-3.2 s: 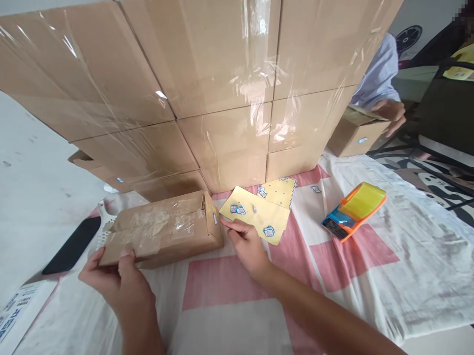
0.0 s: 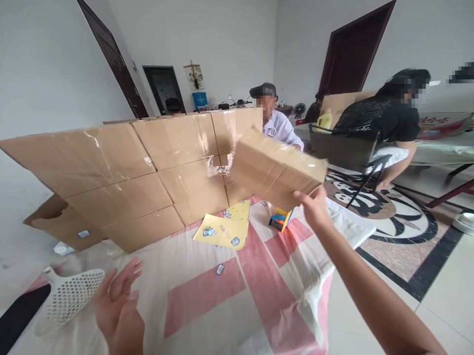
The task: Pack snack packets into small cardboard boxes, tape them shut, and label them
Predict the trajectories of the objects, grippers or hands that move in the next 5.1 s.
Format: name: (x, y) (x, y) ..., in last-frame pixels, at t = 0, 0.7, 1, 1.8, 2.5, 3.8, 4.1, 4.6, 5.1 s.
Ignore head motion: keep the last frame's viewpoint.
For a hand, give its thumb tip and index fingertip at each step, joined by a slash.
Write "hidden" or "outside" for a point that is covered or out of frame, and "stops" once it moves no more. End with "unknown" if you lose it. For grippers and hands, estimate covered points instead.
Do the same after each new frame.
yellow sticker sheet: (221, 233) (221, 233) (221, 233) (221, 233) (221, 233) (221, 233) (221, 233) (221, 233) (212, 226)
small blue and white sticker: (220, 268) (220, 268) (220, 268) (220, 268) (220, 268) (213, 268) (208, 264) (212, 234) (205, 228)
left hand: (143, 285)/(117, 272) (185, 269)/(180, 253) (180, 268)/(176, 255) (179, 273)/(179, 259) (170, 275)/(174, 262) (162, 280)/(167, 271) stops
right hand: (293, 192)/(301, 176) (287, 179)/(304, 172) (285, 181)/(289, 178) (300, 196)/(301, 195) (242, 203)/(243, 203) (221, 272)/(222, 266) (219, 261)/(222, 268) (222, 232)/(227, 238) (221, 223)/(225, 229)

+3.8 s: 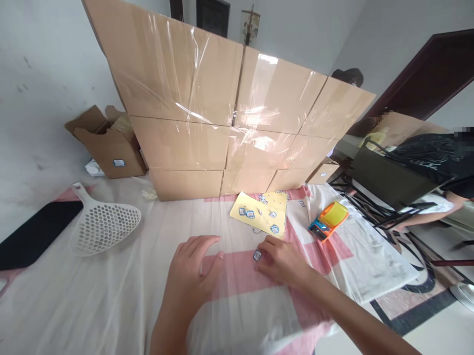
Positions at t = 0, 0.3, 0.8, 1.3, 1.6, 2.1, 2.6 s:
yellow sticker sheet: (258, 214) (258, 214) (258, 214) (261, 211) (259, 212) (268, 211) (268, 211)
small blue and white sticker: (257, 255) (257, 251) (262, 219) (266, 214) (265, 213) (271, 213) (271, 213)
right hand: (259, 260)/(260, 254) (263, 250)/(261, 257) (263, 219)/(265, 227) (269, 211)/(272, 219) (268, 208)/(270, 216) (297, 189)/(299, 194) (300, 198)/(299, 196)

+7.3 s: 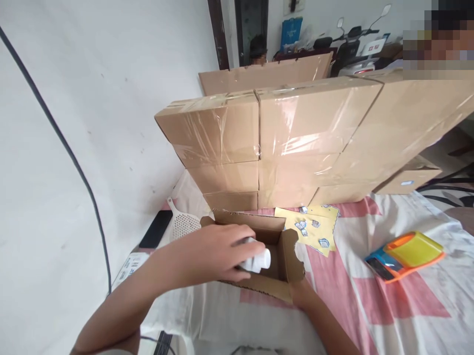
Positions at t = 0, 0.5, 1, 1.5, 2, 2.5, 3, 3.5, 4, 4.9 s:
orange and blue tape dispenser with yellow roll: (404, 256) (404, 256) (404, 256) (404, 256) (404, 256) (404, 256) (403, 259) (387, 254) (386, 284) (358, 281)
left hand: (242, 263)/(255, 255) (254, 266)/(260, 259) (212, 228)/(215, 208) (215, 299)/(200, 248) (225, 258)/(231, 249) (242, 271)/(238, 248) (246, 277)/(238, 247) (245, 270)/(238, 246) outside (343, 300)/(344, 306)

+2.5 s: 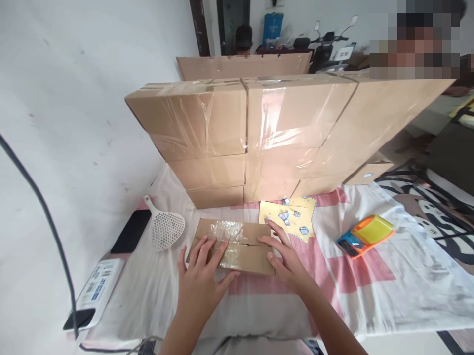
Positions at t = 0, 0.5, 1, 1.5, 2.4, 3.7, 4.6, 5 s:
orange and blue tape dispenser with yellow roll: (365, 237) (368, 239) (356, 236) (356, 260) (336, 261) (349, 245) (346, 272) (354, 299)
strip of clear tape: hidden hidden hidden hidden hidden (324, 268) (328, 286) (326, 323)
left hand: (232, 264)/(227, 242) (236, 270)/(227, 241) (235, 263)/(227, 240) (311, 336)/(327, 335) (324, 279)/(324, 284) (318, 290)/(318, 293) (319, 289)/(315, 300) (321, 312)/(317, 325)
right hand: (270, 254)/(259, 242) (384, 229)/(376, 232) (358, 223)/(351, 221) (369, 250)/(355, 242) (332, 260)/(324, 252) (352, 230)/(348, 226) (357, 245)/(346, 245) (365, 269)/(350, 267)

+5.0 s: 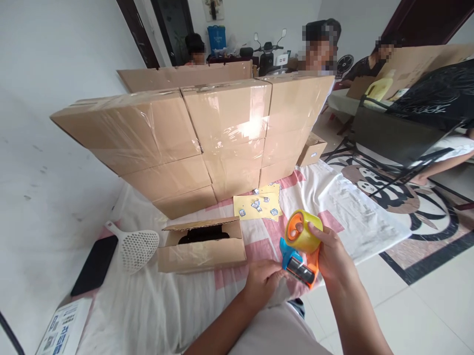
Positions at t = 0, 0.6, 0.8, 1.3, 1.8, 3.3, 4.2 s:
orange and blue tape dispenser with yellow roll: (301, 247) (292, 249) (291, 250) (331, 228) (309, 215) (313, 213) (313, 213)
strip of clear tape: (289, 273) (290, 289) (284, 285) (272, 284) (268, 278) (251, 255) (226, 231)
left hand: (285, 268)/(287, 280) (285, 273)/(286, 291) (281, 269)/(283, 287) (270, 268)/(273, 280) (261, 264)/(264, 275) (193, 257)/(189, 239) (212, 259)/(210, 234)
right hand: (305, 221)/(298, 225) (296, 223)/(290, 231) (294, 222)/(287, 225) (335, 212)/(330, 210) (309, 208)/(309, 210) (265, 241)/(266, 248) (239, 223)/(243, 232)

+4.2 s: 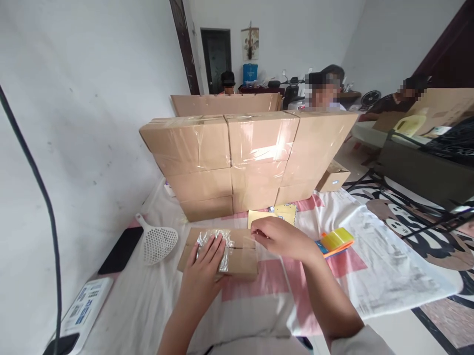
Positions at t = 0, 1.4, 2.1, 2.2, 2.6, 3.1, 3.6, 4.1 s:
strip of clear tape: (244, 240) (231, 247) (235, 250) (235, 250) (234, 246) stops
left hand: (225, 266)/(227, 241) (229, 267)/(226, 241) (231, 270)/(234, 251) (230, 270)/(235, 252) (247, 268)/(243, 240) (245, 268)/(243, 242) (246, 269)/(243, 243) (237, 264)/(241, 236)
right hand: (257, 234)/(261, 243) (238, 235)/(243, 240) (243, 218)/(247, 201) (249, 209)/(253, 199) (283, 218)/(279, 217) (270, 228)/(273, 227) (278, 222)/(277, 225) (259, 260)/(252, 244)

